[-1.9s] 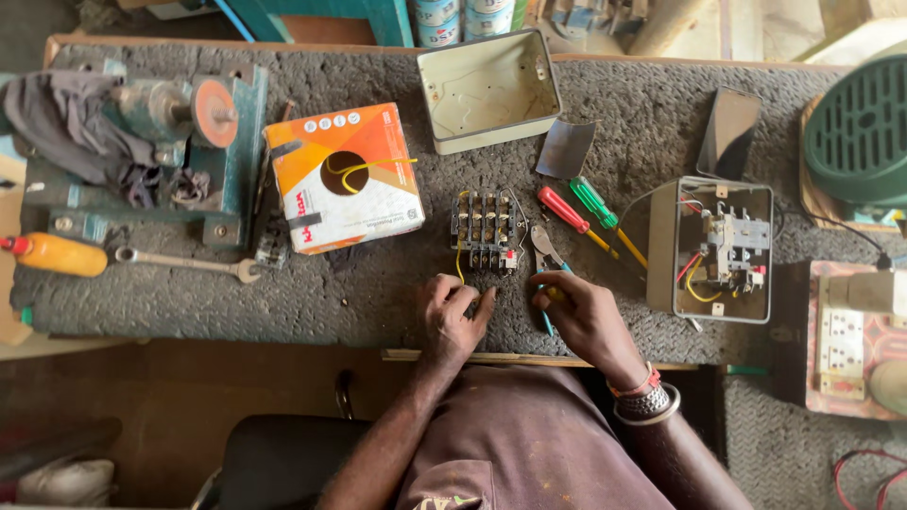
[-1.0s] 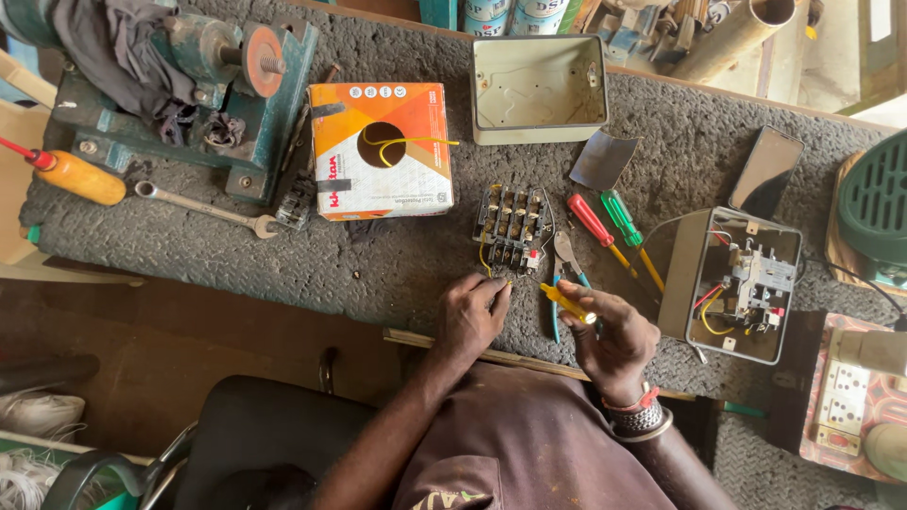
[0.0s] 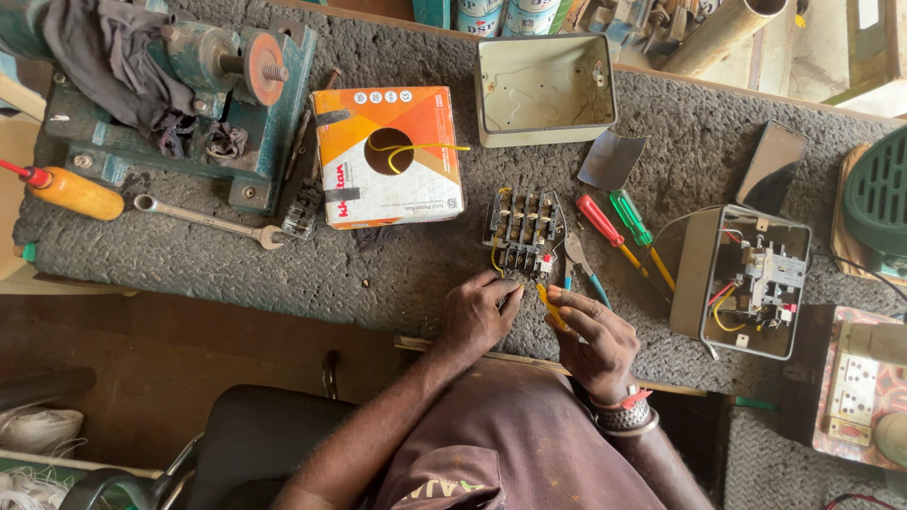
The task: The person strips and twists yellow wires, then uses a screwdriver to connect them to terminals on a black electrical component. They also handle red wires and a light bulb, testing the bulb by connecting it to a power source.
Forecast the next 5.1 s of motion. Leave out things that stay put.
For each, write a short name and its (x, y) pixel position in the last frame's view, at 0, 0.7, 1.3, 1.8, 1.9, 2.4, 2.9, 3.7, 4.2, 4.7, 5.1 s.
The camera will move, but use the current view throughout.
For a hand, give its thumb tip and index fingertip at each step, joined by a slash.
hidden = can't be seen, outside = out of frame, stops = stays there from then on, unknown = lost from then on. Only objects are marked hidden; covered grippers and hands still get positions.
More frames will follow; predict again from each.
yellow-handled screwdriver: (551, 307) (539, 291) (535, 296) hidden hidden hidden hidden hidden hidden hidden hidden
black contactor with red button: (523, 234) (523, 234) (523, 234) (523, 234) (519, 241) (536, 195) (550, 177) (552, 175) (550, 176) (549, 184) (548, 189)
short yellow jumper wire: (495, 262) (493, 258) (499, 258) (495, 256) (493, 258) (500, 196) (513, 174) (511, 170) (509, 174) (505, 183) (505, 188)
left hand: (520, 293)/(514, 286) (519, 290)/(511, 285) (524, 284)/(515, 287) (515, 297)/(507, 290) (510, 298)/(502, 290) (518, 237)/(513, 230) (542, 220)/(537, 213) (540, 215)/(533, 207) (537, 220)/(530, 217) (526, 231)/(519, 226) (526, 236)/(519, 231)
right hand: (544, 313)/(562, 309) (545, 302)/(550, 303) (549, 310)/(544, 309) (549, 295)/(539, 207) (539, 289)/(518, 201) (554, 239)/(545, 164) (563, 208)/(551, 154) (560, 208)/(551, 153) (555, 213)/(550, 156) (549, 226)/(552, 168) (542, 235)/(551, 168)

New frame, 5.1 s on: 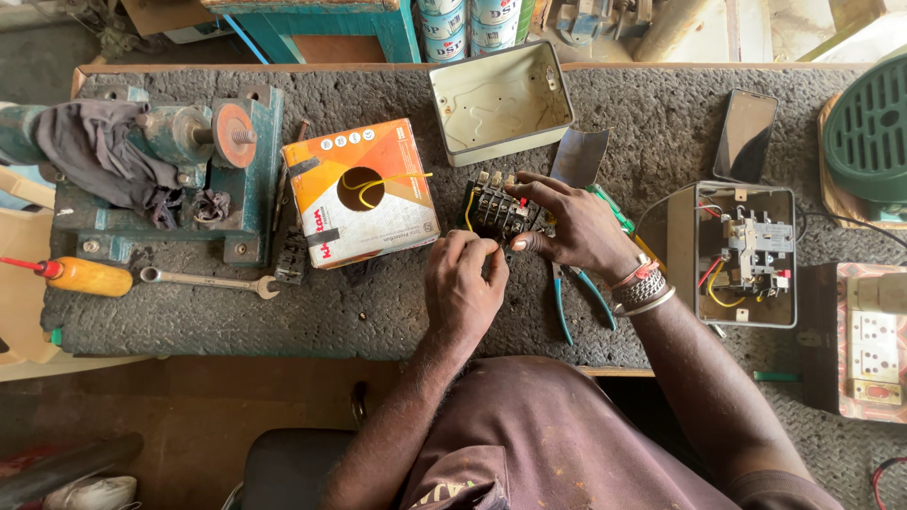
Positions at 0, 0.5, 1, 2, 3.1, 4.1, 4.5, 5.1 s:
yellow-handled screwdriver: hidden (548, 233) (550, 234) (547, 241) (578, 322) (514, 315) stops
black contactor with red button: (502, 210) (501, 212) (504, 215) (503, 220) (497, 243) stops
short yellow jumper wire: (469, 213) (466, 216) (470, 220) (469, 226) (472, 268) hidden hidden hidden
left hand: (498, 253)/(490, 250) (497, 258)/(487, 257) (493, 263)/(490, 251) (497, 267)/(487, 261) (510, 297)/(489, 253) stops
right hand: (509, 251)/(510, 185) (506, 259)/(508, 189) (508, 260)/(510, 189) (506, 272)/(508, 201) (584, 331)/(599, 308) (519, 346)/(517, 334) (527, 359)/(510, 334) (514, 325)/(514, 317)

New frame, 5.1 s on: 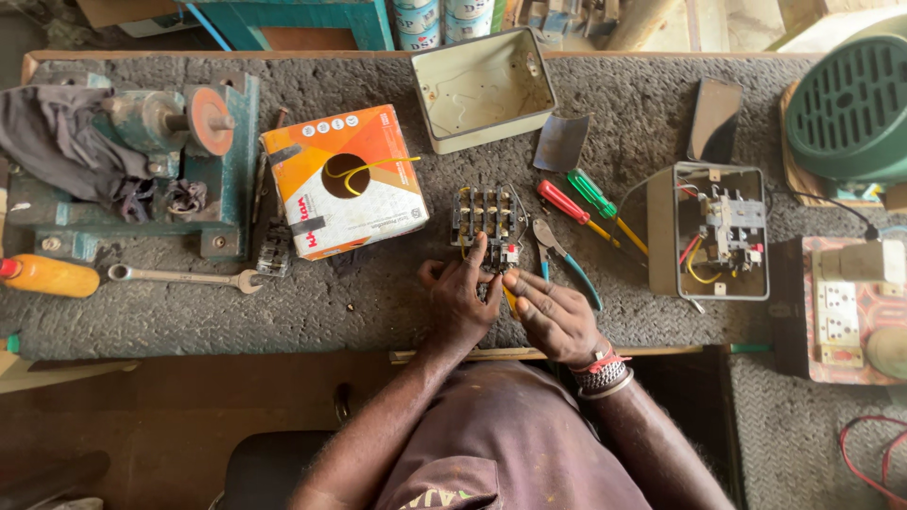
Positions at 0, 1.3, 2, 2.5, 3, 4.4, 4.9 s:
yellow-handled screwdriver: (510, 299) (517, 289) (511, 281) (530, 290) (527, 293) (538, 302) (577, 251)
left hand: (498, 278)/(478, 234) (500, 278)/(480, 234) (501, 277)/(479, 235) (504, 280)/(487, 239) (507, 282)/(490, 242) (506, 284)/(492, 252) (467, 275)/(470, 263)
right hand: (513, 304)/(515, 295) (501, 307)/(521, 298) (529, 313)/(512, 292) (525, 298)/(522, 287) (523, 304)/(518, 295) (521, 290)/(527, 291) (568, 247)/(576, 225)

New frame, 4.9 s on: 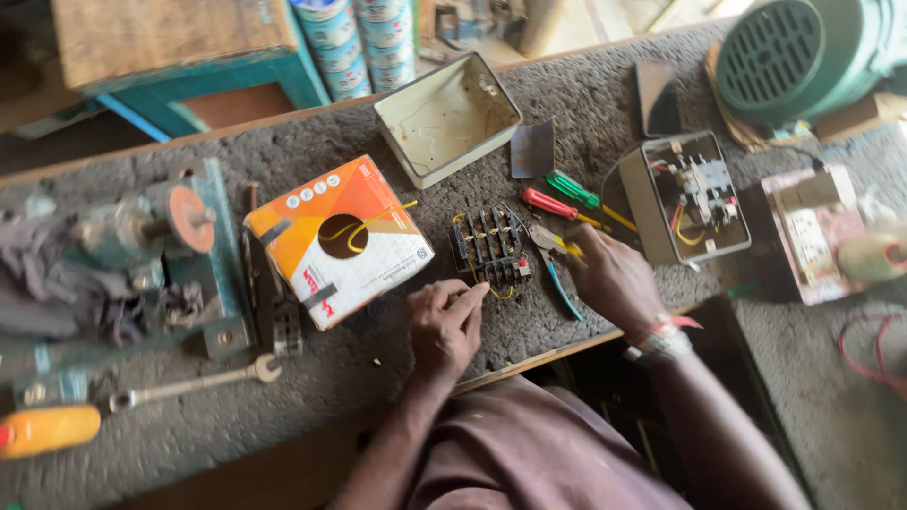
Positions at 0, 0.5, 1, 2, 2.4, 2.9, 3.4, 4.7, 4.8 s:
yellow-handled screwdriver: (571, 248) (553, 220) stops
metal starter box with wired contactor: (687, 198) (687, 198) (687, 198) (687, 198) (687, 198) (687, 198) (687, 198) (677, 227) (677, 229)
short yellow jumper wire: (500, 295) (483, 290) (483, 291) (481, 290) (492, 294) stops
left hand: (481, 300)/(481, 287) (476, 290)/(466, 287) (468, 281)/(460, 276) (460, 275)/(454, 275) (462, 287)/(442, 264) (467, 288)/(426, 229) (402, 259)/(382, 229) (661, 209)/(665, 189) (660, 212)/(665, 193)
right hand: (569, 249)/(571, 228) (501, 336)/(497, 291) (492, 335)/(488, 287) (488, 353)/(477, 294) (539, 321)/(530, 302) (560, 303)/(571, 265) (590, 315)/(585, 288) (709, 290)/(715, 271) (709, 291)/(714, 274)

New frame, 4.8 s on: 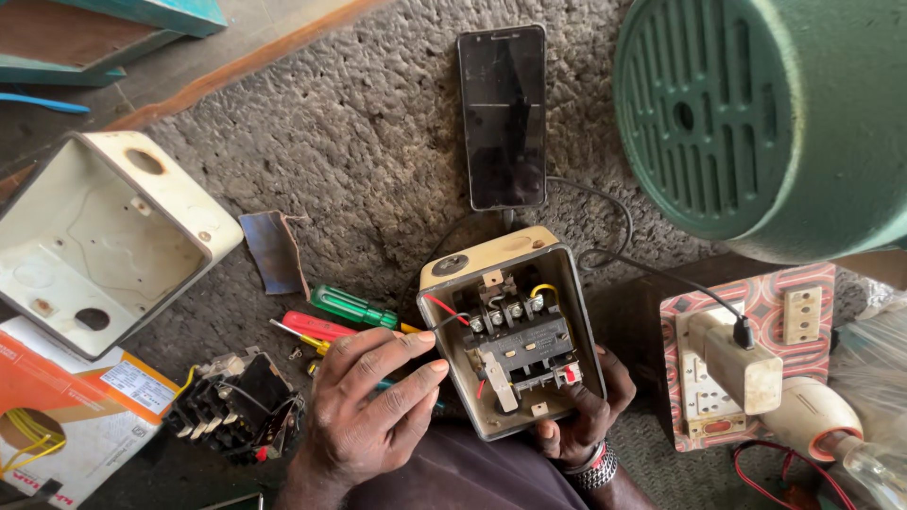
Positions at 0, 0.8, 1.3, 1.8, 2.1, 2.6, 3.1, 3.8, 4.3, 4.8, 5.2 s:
yellow-handled screwdriver: (315, 343) (315, 343) (315, 343) (315, 343) (315, 343) (315, 343) (315, 343) (315, 343) (315, 343) (331, 349) (335, 343)
teal-handled cutting pliers: hidden hidden (352, 380) (352, 380) (352, 380) (352, 380) (352, 380) (352, 380) (352, 380) (352, 380) (377, 366)
metal starter box with wired contactor: (514, 334) (523, 328) (535, 325) (536, 326) (536, 323) (532, 316) (531, 311) (519, 309) stops
length of yellow wire: (29, 428) (29, 428) (29, 428) (29, 428) (29, 428) (29, 428) (29, 428) (29, 428) (29, 428) (29, 428) (85, 436)
left hand: (434, 386)/(439, 364) (484, 411)/(447, 299) (517, 392)/(477, 292) (517, 384)/(492, 293) (521, 382)/(485, 282) (463, 411)/(373, 347) (400, 458)/(333, 426) (203, 450)/(135, 436) (226, 397)/(183, 371) (203, 444)/(153, 431) (62, 424)/(100, 399)
right hand: (540, 421)/(569, 378) (551, 413)/(578, 374) (557, 417)/(588, 373) (559, 413)/(588, 368) (554, 412)/(583, 363) (553, 403)/(582, 353) (553, 404)/(583, 351) (555, 403)/(588, 358) (344, 432)/(337, 421) (331, 361)/(339, 351) (389, 434)/(397, 396)

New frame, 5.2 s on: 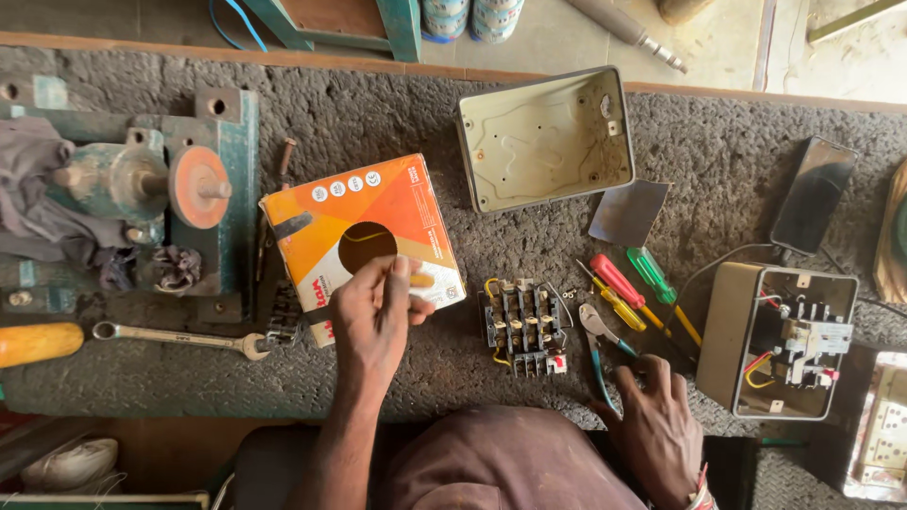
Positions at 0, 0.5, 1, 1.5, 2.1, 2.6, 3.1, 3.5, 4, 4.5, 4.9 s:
teal-handled cutting pliers: (601, 343) (609, 346) (520, 363) (395, 343) (391, 343) (524, 376) (566, 355) (578, 332) (554, 385) (551, 375) (552, 370)
length of yellow wire: (418, 279) (377, 364) (369, 347) (341, 346) (337, 349) (319, 376) (377, 382) (429, 387) (502, 393) (521, 386) (521, 380)
left hand: (403, 260)/(418, 259) (383, 336)/(376, 312) (374, 332)/(369, 295) (350, 341)/(351, 290) (348, 340)/(351, 289) (347, 368)/(362, 329) unknown
right hand: (592, 407)/(617, 373) (618, 408)/(619, 384) (559, 441)/(510, 395) (440, 399)/(382, 351) (425, 387)/(379, 368) (519, 414)/(506, 407) (563, 362)/(515, 367) (551, 331)/(515, 328) (574, 431)/(544, 357) (579, 426)/(553, 367) (580, 421)/(552, 389)

